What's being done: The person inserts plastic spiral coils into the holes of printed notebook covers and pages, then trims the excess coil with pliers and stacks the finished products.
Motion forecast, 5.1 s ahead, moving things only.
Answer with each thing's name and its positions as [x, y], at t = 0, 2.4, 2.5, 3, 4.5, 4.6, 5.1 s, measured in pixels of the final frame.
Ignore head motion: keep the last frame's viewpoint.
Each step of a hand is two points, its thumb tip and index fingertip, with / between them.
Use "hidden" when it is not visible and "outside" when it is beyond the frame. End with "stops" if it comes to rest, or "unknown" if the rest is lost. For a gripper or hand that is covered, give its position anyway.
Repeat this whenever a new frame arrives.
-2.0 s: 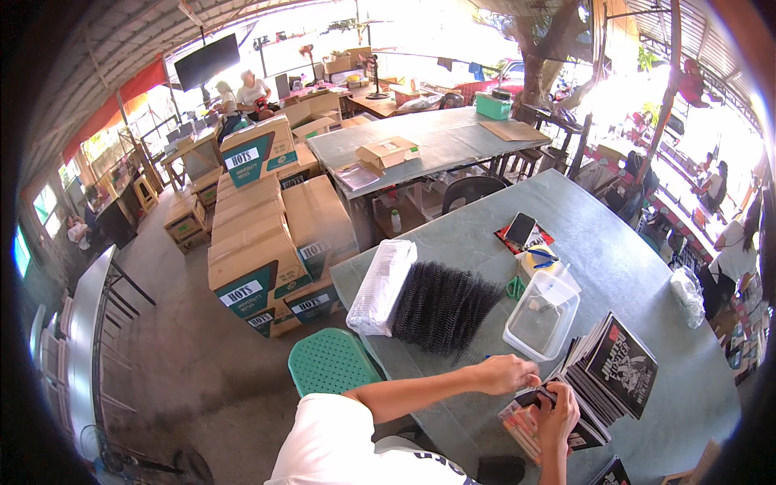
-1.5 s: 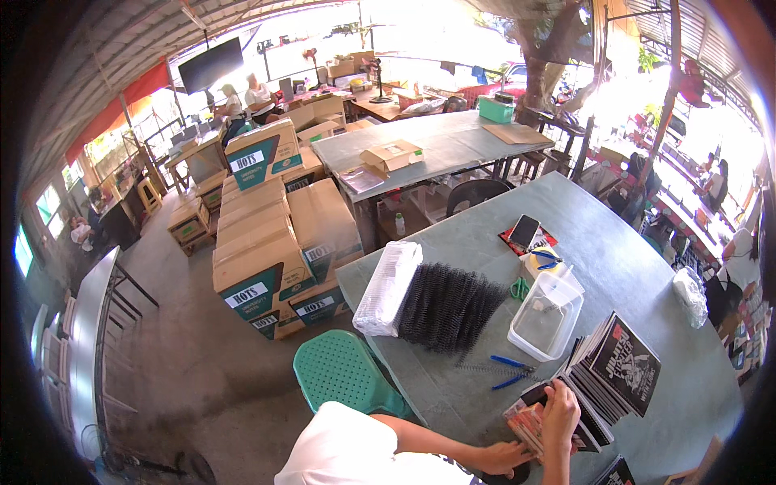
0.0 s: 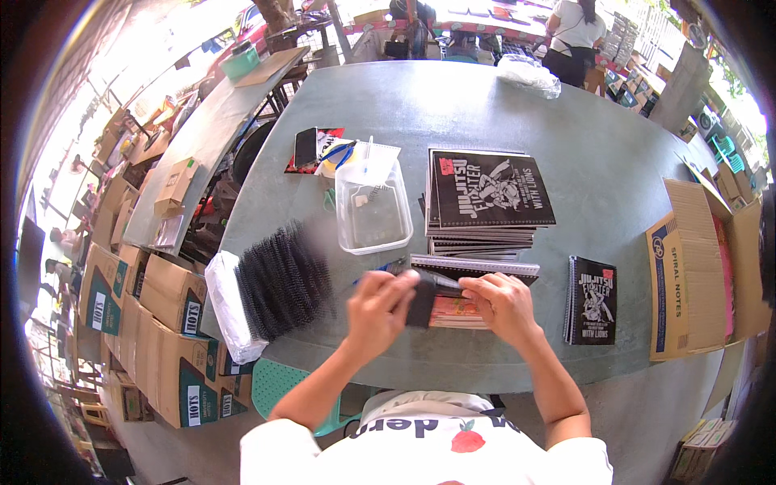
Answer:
blue-handled pliers: [383, 269] [383, 269] [383, 269] [383, 269] [384, 282] [381, 285] [388, 283]
black rubber pad: [420, 298] [461, 357] stops
black printed notebook: [467, 289] [466, 292] [467, 292] [457, 292] [454, 280] [456, 278] [449, 280]
black plastic spiral coil: [427, 278] [444, 290] [441, 291] [444, 291] [452, 267] [455, 266] [448, 263]
left hand: [400, 291]/[401, 274] [480, 324]/[495, 308] [483, 305]/[500, 289] [509, 317]/[513, 295] [383, 296]/[381, 281] [384, 300]/[385, 287] [392, 297]/[390, 286]
right hand: [470, 293]/[466, 285] [494, 300]/[490, 288] [494, 302]/[493, 289] [512, 307]/[510, 297] [403, 270]/[394, 263] [403, 266]/[403, 254] [401, 268]/[394, 250]

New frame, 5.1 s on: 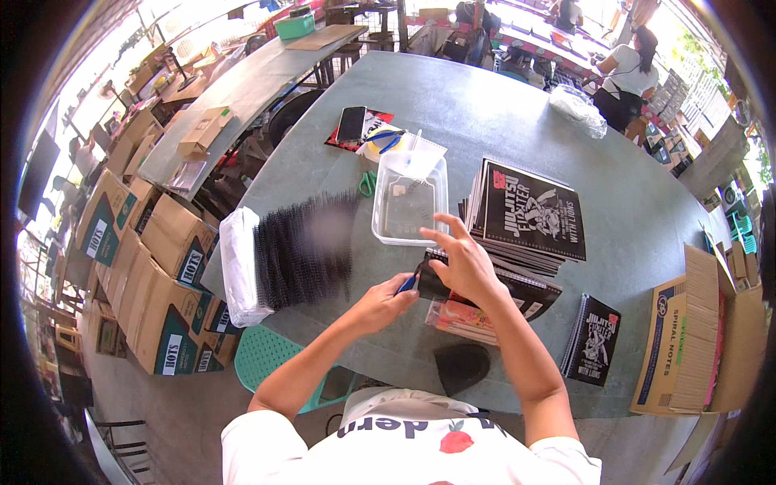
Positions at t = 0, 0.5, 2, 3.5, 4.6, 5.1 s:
blue-handled pliers: [412, 279] [387, 296] [409, 285] stops
black printed notebook: [478, 291] [567, 314] [596, 343] stops
black printed notebook: [519, 292] [519, 292] [519, 292] [519, 292] [519, 292] [482, 281]
black plastic spiral coil: [479, 274] [577, 304] [582, 335] hidden hidden hidden
left hand: [414, 294]/[413, 282] [386, 304]/[387, 289] [413, 259]/[415, 243] [395, 331]/[388, 321] [334, 252]/[328, 255] [260, 330]/[261, 311]
right hand: [433, 267]/[430, 248] [598, 331]/[600, 320] [594, 324]/[593, 313] [445, 351]/[447, 325] [515, 317]/[522, 298] [470, 258]/[471, 241]

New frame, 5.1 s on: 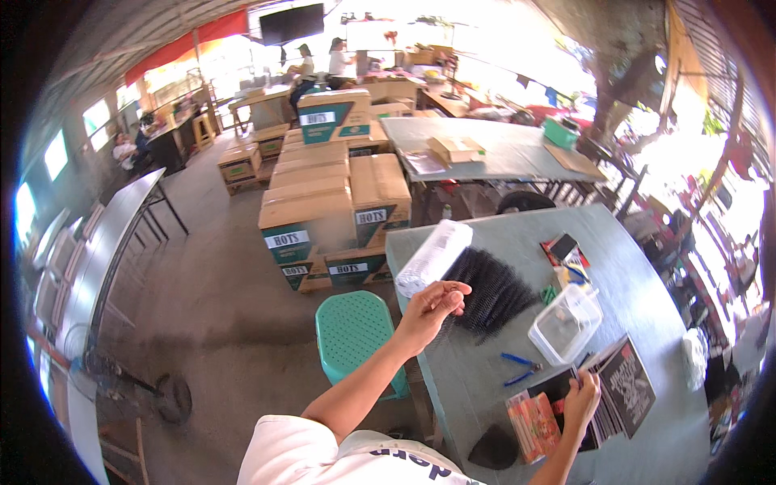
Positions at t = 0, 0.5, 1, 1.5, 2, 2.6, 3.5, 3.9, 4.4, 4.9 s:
black plastic spiral coil: [452, 318] hidden hidden hidden hidden [532, 352] [527, 345] [523, 340] stops
left hand: [461, 295]/[466, 288] [490, 344]/[485, 351] [479, 350]/[473, 360] [480, 359]/[482, 344] [515, 396]/[526, 365] [546, 375]/[544, 370] [552, 364]/[544, 368] [548, 368]/[553, 357] [540, 376]/[543, 366] [543, 370]/[545, 363]
right hand: [571, 384]/[580, 374] [553, 385]/[572, 379] [564, 379]/[568, 375] [569, 384]/[572, 376] [566, 391]/[570, 382] [551, 375]/[560, 383] [551, 381]/[556, 378] [549, 387]/[559, 374] [556, 378]/[556, 375] [549, 386]/[553, 377]

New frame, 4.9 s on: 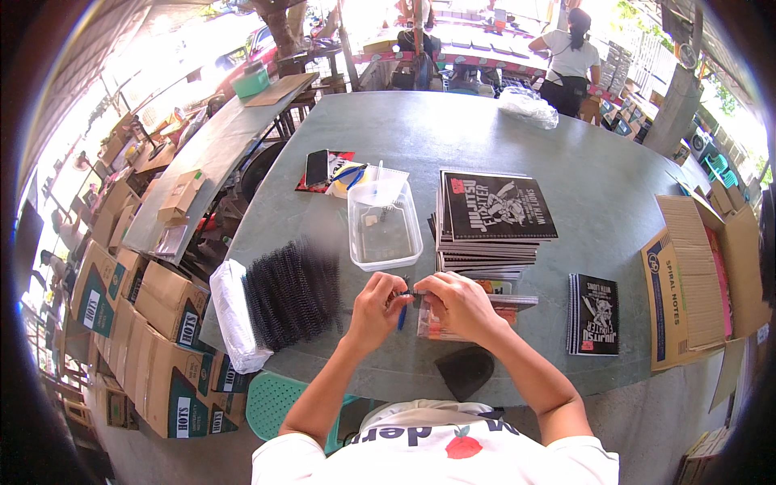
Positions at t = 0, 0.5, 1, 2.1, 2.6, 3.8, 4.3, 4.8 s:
blue-handled pliers: [403, 312] [403, 312] [403, 312] [403, 312] [403, 312] [403, 301] [414, 301] [379, 324]
black plastic spiral coil: [359, 307] [358, 302] [365, 300] [369, 296] [367, 303] [367, 296] [375, 286] [384, 283]
left hand: [406, 295]/[400, 289] [404, 296]/[401, 289] [395, 298]/[389, 290] [394, 292]/[394, 291] [406, 327]/[385, 301] [397, 323]/[386, 298] [402, 320]/[391, 301] [386, 339]/[368, 327]
right hand: [426, 301]/[420, 291] [423, 303]/[418, 291] [412, 297]/[418, 288] [419, 297]/[421, 288] [425, 296]/[427, 283] stops

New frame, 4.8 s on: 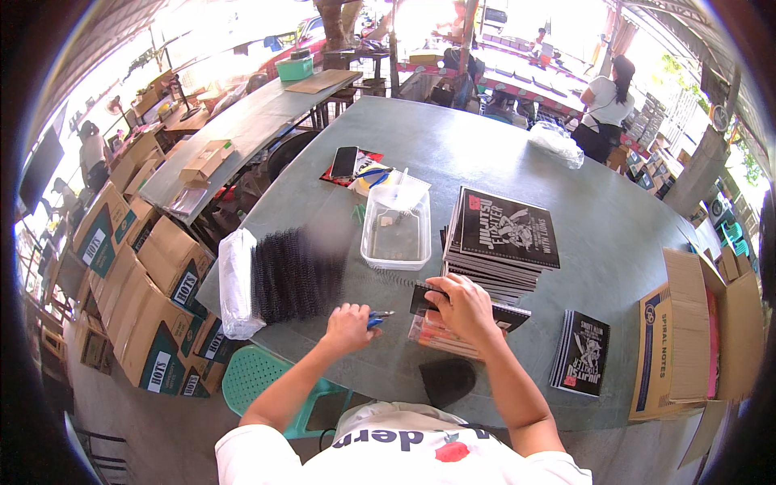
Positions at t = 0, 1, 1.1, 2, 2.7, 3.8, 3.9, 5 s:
blue-handled pliers: [376, 319] [361, 308] stops
black rubber pad: [447, 381] [406, 319] [407, 319] [407, 291] [441, 323] [451, 313] [440, 302] [454, 381]
black printed notebook: [470, 308] [457, 304] [459, 307] [462, 311] [466, 312] [478, 314] [477, 314] [455, 303]
black plastic spiral coil: [390, 278] [373, 284] [376, 289] [431, 300] [443, 299] [475, 310] [473, 312] [456, 293]
left hand: [379, 334]/[365, 320] [390, 304]/[397, 290] [391, 310]/[399, 298] [402, 284]/[403, 271] [424, 304]/[429, 293] [448, 313]/[457, 303] [447, 301]/[456, 290] [477, 350]/[481, 337]
right hand: [429, 299]/[431, 284] [446, 307]/[442, 295] [445, 306]/[440, 293] [473, 319]/[471, 308] [475, 324]/[468, 307] [484, 321]/[484, 311] [484, 322]/[485, 312] [495, 320]/[489, 308]

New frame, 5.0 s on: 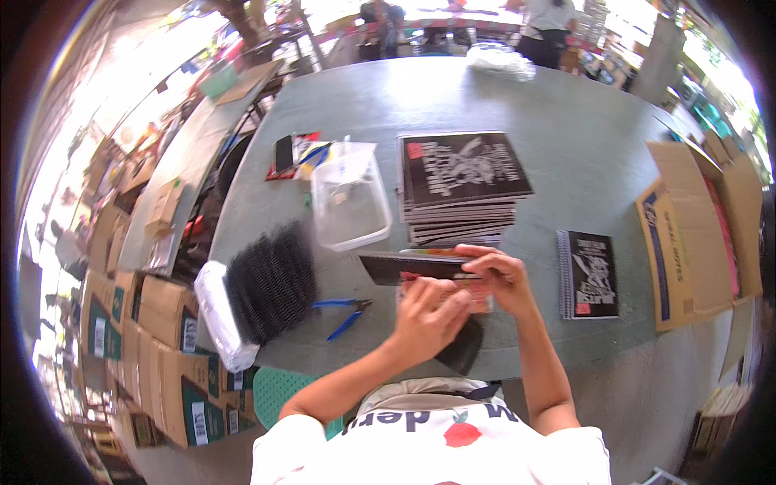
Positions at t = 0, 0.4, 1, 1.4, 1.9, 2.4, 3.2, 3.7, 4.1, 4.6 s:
blue-handled pliers: [346, 313] [346, 313] [346, 313] [346, 313] [359, 311] [314, 303] [358, 294] [363, 288] [364, 303] [358, 285]
black printed notebook: [424, 267] [443, 271] [434, 272] [417, 267] [390, 273] [364, 283] [404, 274] [400, 272] [598, 237] [596, 274]
black plastic spiral coil: [422, 256] [444, 260] [437, 262] [413, 248] [394, 242] [372, 257] [411, 260] [406, 248] [624, 217] [570, 271]
left hand: [465, 309]/[464, 295] [461, 268]/[457, 258] [494, 279]/[488, 262] [491, 279]/[488, 253] [387, 308]/[361, 285] [338, 307]/[331, 294] [372, 293]/[381, 288] [372, 293]/[373, 285] [369, 306]/[368, 299] [366, 290]/[352, 275]
right hand: [474, 271]/[463, 260] [478, 272]/[473, 254] [488, 276]/[488, 264] [508, 260]/[507, 246] [481, 226]/[477, 212] [406, 257]/[397, 237] [380, 257]/[383, 243] [407, 259]/[391, 229] [614, 240]/[617, 222] [564, 266]/[573, 254]

